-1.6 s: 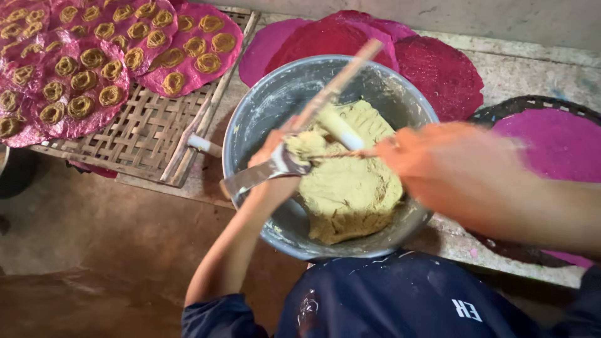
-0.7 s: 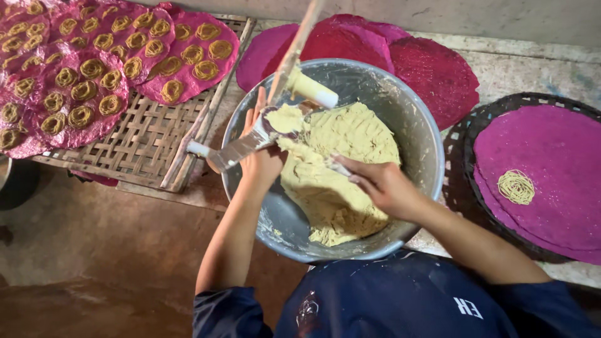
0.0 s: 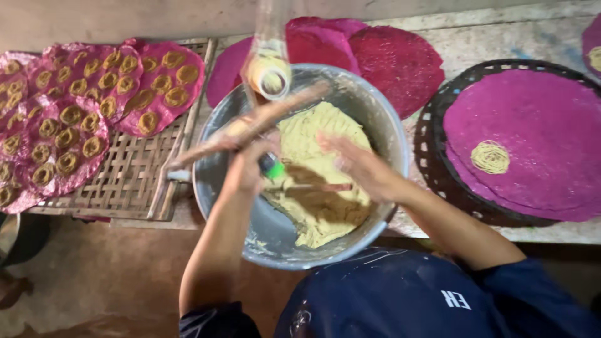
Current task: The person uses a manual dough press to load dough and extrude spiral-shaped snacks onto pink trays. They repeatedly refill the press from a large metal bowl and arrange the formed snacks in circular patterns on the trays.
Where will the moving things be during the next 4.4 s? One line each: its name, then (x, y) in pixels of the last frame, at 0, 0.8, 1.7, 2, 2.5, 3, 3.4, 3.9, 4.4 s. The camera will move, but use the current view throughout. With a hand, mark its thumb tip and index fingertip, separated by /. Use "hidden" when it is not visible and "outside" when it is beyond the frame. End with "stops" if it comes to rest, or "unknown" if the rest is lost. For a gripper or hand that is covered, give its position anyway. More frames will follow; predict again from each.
wooden dough press: (260, 115) outside outside outside (587, 137) outside (586, 104) (565, 96) (568, 95)
round black tray with pink liner: (521, 143) (521, 143) (553, 127) (584, 118) outside stops
left hand: (271, 144)/(271, 136) outside (476, 131)/(456, 122) (505, 149)/(472, 133) (588, 143)/(583, 134) (530, 89)/(559, 54) (498, 80)/(504, 67) (478, 69)/(494, 60) (478, 64)/(496, 56)
right hand: (331, 160)/(314, 134) outside outside outside outside outside outside outside outside

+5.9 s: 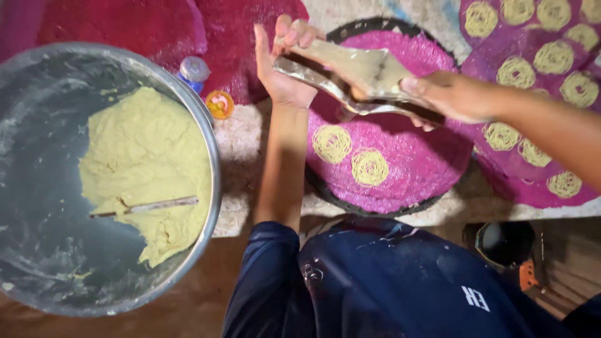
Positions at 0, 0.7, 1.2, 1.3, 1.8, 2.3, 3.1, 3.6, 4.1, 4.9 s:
wooden dough press: (366, 81) (346, 78) (352, 73) (359, 65) (361, 50) (434, 63) (482, 124) (370, 133) (325, 134) (325, 126)
round black tray with pink liner: (387, 117) (387, 117) (387, 117) (387, 117) (387, 117) (378, 134) (366, 115) (378, 129) stops
left hand: (255, 29)/(280, 41) (252, 29)/(269, 35) (260, 25)/(277, 35) (268, 18)/(284, 26) (321, 71)/(325, 49) (293, 97)/(286, 78) (317, 164)/(304, 141) (254, 99)/(301, 75) (225, 101)/(254, 110) (215, 90)/(246, 100)
right hand: (404, 85)/(407, 114) (383, 81)/(392, 109) (390, 76)/(397, 104) (399, 70)/(405, 93) (398, 67)/(403, 86) (481, 91)/(436, 109) (520, 167)/(457, 157) (418, 139)/(407, 164) (358, 135)/(362, 144) (361, 126)/(366, 138)

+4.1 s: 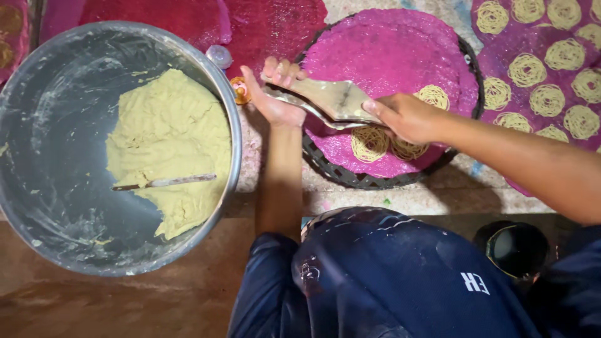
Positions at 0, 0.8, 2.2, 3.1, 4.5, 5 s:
wooden dough press: (336, 103) (337, 92) (398, 64) (476, 125) (27, 289) (61, 167)
round black tray with pink liner: (387, 97) (387, 97) (383, 99) (361, 108) stops
left hand: (242, 68)/(269, 78) (234, 54)/(262, 64) (307, 138)/(313, 114) (330, 160)/(332, 126) outside (80, 206)/(90, 191)
right hand: (369, 103)/(372, 116) (372, 92)/(377, 109) (441, 89)/(419, 107) (456, 202)/(466, 181) (170, 264)/(161, 243) (102, 144)/(69, 121)

